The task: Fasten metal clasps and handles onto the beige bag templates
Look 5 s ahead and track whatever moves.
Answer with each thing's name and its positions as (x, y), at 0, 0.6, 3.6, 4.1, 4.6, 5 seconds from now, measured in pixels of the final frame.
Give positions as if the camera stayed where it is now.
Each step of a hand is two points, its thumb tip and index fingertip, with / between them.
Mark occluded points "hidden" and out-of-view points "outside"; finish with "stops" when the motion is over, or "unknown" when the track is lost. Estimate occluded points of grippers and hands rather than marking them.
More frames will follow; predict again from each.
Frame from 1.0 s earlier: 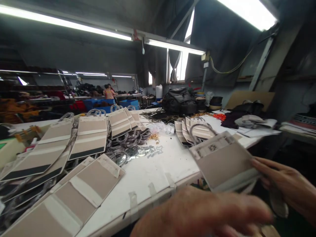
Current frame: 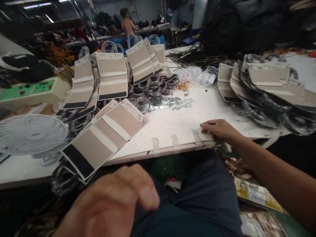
beige bag template with handles: (106, 137) (106, 137) (113, 183) (128, 178) (140, 173) (143, 172)
small metal hand tool: (225, 144) (218, 136) hidden hidden hidden hidden
left hand: (124, 216)/(141, 186) (146, 147)/(149, 145) (137, 167)/(143, 155) (154, 163)/(160, 158) (160, 148)/(164, 134) (162, 145)/(162, 138)

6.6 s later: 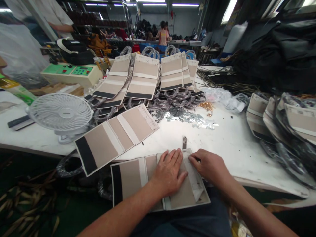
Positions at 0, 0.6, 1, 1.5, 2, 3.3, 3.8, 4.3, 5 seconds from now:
small metal hand tool: hidden hidden hidden hidden hidden (213, 161) (197, 151) (186, 152) (187, 151)
small silver metal plate: hidden hidden hidden (199, 125) (186, 153) hidden (186, 154) (181, 153) (184, 153)
left hand: (188, 172)/(184, 153) (187, 171)/(184, 153) (186, 172)/(184, 153) (186, 173)/(183, 153) (185, 171)/(183, 152) (185, 159)/(187, 157) (185, 158)/(187, 155) (180, 154)/(176, 154) (179, 155)/(176, 155)
right hand: (192, 154)/(192, 158) (190, 157)/(191, 162) (194, 148)/(193, 149) (199, 126)/(199, 125) (189, 151)/(190, 155) (197, 137)/(199, 142) (211, 129)/(211, 138) (183, 135)/(185, 150) (190, 135)/(190, 151)

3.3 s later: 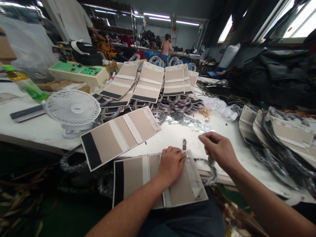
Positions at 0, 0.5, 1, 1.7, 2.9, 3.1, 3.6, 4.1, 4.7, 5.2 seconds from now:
beige bag template with handles: (158, 181) (159, 180) (161, 183) (160, 184) (160, 182) (159, 182) (158, 178) (155, 176) (156, 176) (152, 176)
small metal hand tool: (211, 158) (197, 150) (189, 150) (190, 147) (194, 151) (201, 152) (202, 166) (199, 169) (196, 163) (193, 164)
left hand: (185, 158)/(187, 157) (186, 158)/(187, 155) (181, 154)/(177, 155) (180, 155)/(177, 155) (189, 211)/(193, 182) (187, 201)/(194, 179) (187, 197)/(192, 182) (176, 194)/(189, 182) (181, 202)/(190, 176) (181, 191)/(187, 177)
right hand: (198, 138)/(199, 142) (209, 131)/(209, 139) (186, 134)/(187, 148) (193, 134)/(193, 148) (193, 136)/(193, 149) (190, 151)/(192, 156) (195, 168)/(192, 163) (195, 170)/(190, 161) (192, 168)/(188, 161) (192, 171)/(187, 164)

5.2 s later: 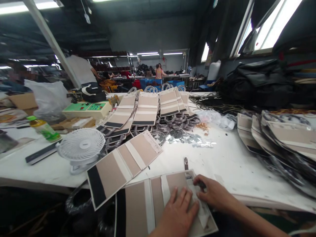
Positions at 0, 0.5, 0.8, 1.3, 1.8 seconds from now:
small metal hand tool: (201, 186) (190, 152) (186, 146) (181, 139) (206, 189)
small silver metal plate: hidden hidden hidden (178, 142) (197, 194)
left hand: (195, 222)/(198, 203) (195, 212)/(196, 203) (192, 211)/(197, 206) (196, 233)/(197, 203) outside/(201, 205)
right hand: (202, 194)/(196, 186) (185, 156)/(184, 155) (178, 140)/(178, 140) (180, 144)/(179, 142) (198, 196)/(196, 193)

